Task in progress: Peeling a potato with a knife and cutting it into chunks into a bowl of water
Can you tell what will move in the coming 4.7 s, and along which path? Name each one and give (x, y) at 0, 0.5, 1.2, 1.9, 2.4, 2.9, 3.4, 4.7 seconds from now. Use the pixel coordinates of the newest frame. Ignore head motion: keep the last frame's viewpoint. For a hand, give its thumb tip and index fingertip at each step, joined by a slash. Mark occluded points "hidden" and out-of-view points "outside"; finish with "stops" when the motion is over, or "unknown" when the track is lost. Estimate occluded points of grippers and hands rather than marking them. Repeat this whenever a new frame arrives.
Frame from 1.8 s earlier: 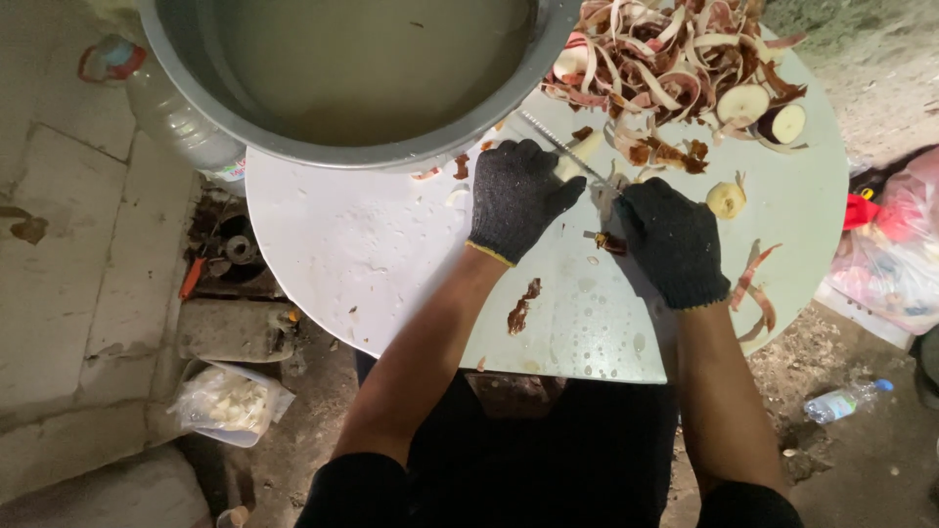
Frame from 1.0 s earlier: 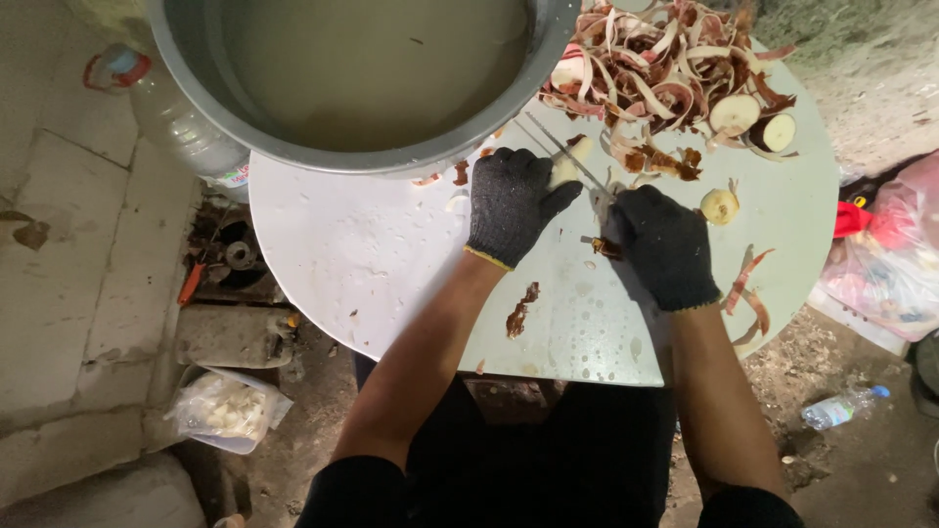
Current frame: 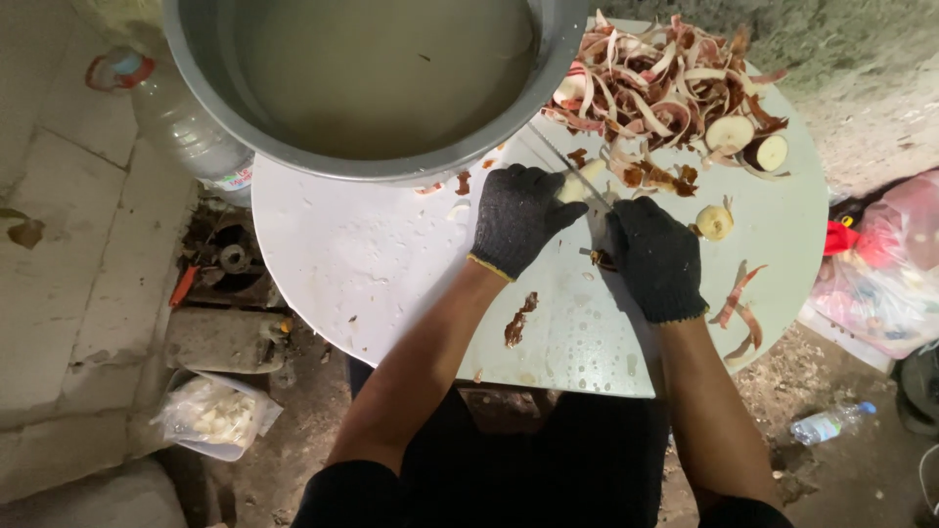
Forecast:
knife: (580, 176) (584, 172) (602, 167) (606, 160) (578, 177) (589, 184) (582, 171) (589, 181)
right hand: (612, 218)/(614, 212) (616, 221)/(616, 211) (631, 210)/(633, 209) (635, 206)/(637, 196) (609, 221)/(615, 217) (618, 224)/(616, 217) (615, 216)/(621, 214) (614, 226)/(618, 213)

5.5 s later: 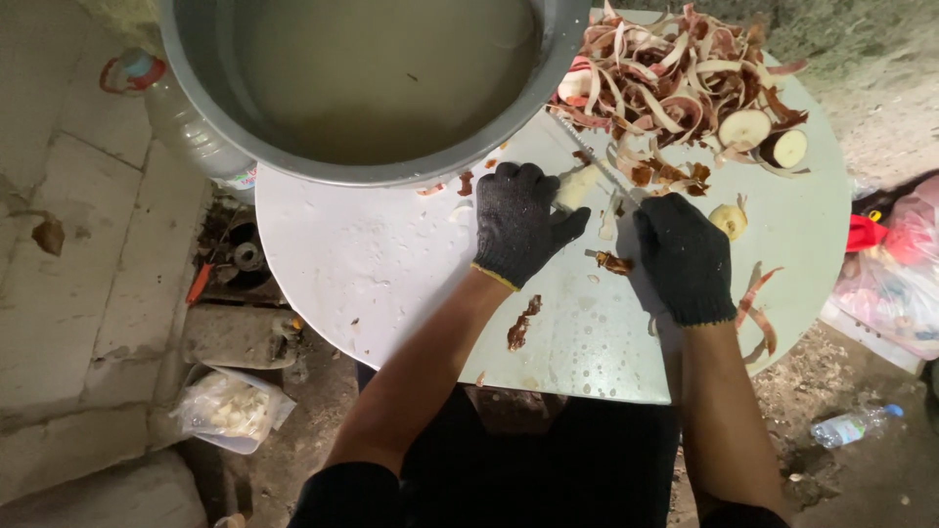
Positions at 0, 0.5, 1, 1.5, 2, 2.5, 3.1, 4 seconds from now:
knife: (602, 166) (578, 194) (608, 164) (583, 175) (613, 158) (587, 173) stops
left hand: (588, 221)/(556, 192) (582, 218)/(563, 184) (582, 214)/(564, 181) (584, 216)/(556, 189) (579, 217)/(562, 175) (581, 211)/(569, 173) (585, 203)/(564, 172) (585, 201)/(563, 175)
right hand: (643, 218)/(643, 208) (605, 227)/(612, 220) (644, 216)/(647, 205) (627, 226)/(626, 212) (647, 210)/(652, 202) (630, 224)/(625, 204) (623, 227)/(626, 209) (620, 225)/(621, 209)

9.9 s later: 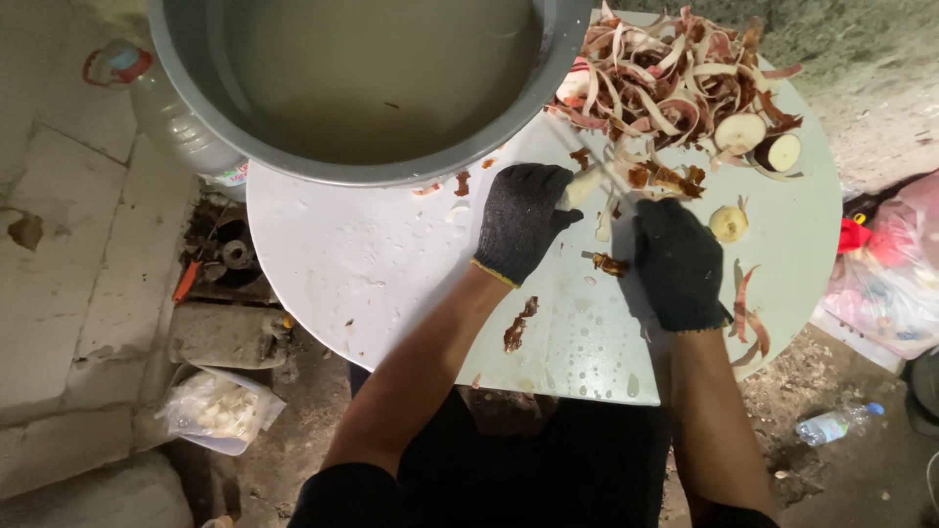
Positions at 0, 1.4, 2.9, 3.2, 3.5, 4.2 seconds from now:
knife: (607, 172) (585, 181) (610, 172) (606, 174) (590, 193) (596, 178)
right hand: (638, 223)/(637, 205) (617, 233)/(619, 215) (655, 224)/(649, 225) (637, 229)/(640, 211) (629, 239)/(631, 223) (629, 232)/(631, 214)

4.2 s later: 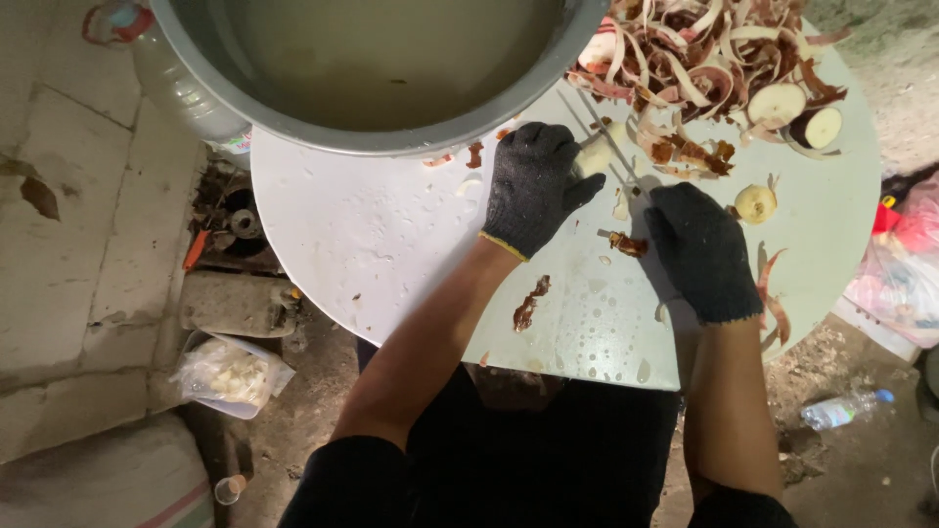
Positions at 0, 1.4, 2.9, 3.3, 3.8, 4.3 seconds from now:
knife: (616, 151) (608, 159) (648, 136) (637, 144) (626, 143) (611, 154)
left hand: (598, 182)/(575, 158) (602, 181)/(579, 155) (596, 168)/(583, 150) (598, 176)/(579, 150) (600, 171)/(583, 132) (596, 178)/(583, 137)
right hand: (648, 210)/(652, 191) (647, 214)/(652, 195) (680, 199)/(688, 181) (658, 207)/(668, 186) (653, 209)/(663, 189) (641, 219)/(646, 196)

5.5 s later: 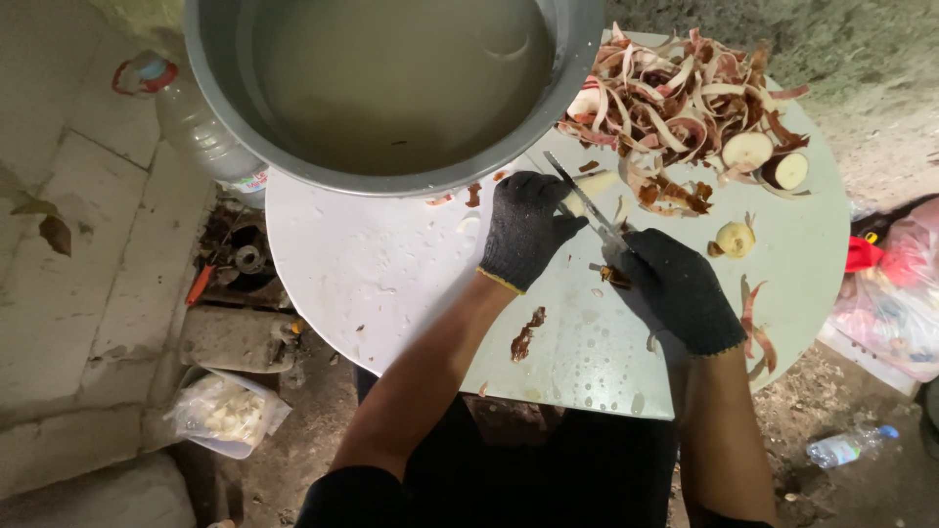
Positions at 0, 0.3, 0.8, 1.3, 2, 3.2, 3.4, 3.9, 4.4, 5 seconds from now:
knife: (590, 205) (609, 190) (608, 189) (606, 191) (615, 188) (601, 191) (625, 183) (587, 211) (625, 185) (608, 197)
right hand: (624, 260)/(627, 237) (634, 249)/(637, 230) (637, 245)/(642, 222) (636, 250)/(641, 225) (638, 243)/(643, 223) (633, 251)/(638, 228) (650, 242)/(655, 220) (619, 262)/(622, 243) (649, 241)/(655, 220) (634, 252)/(639, 227)

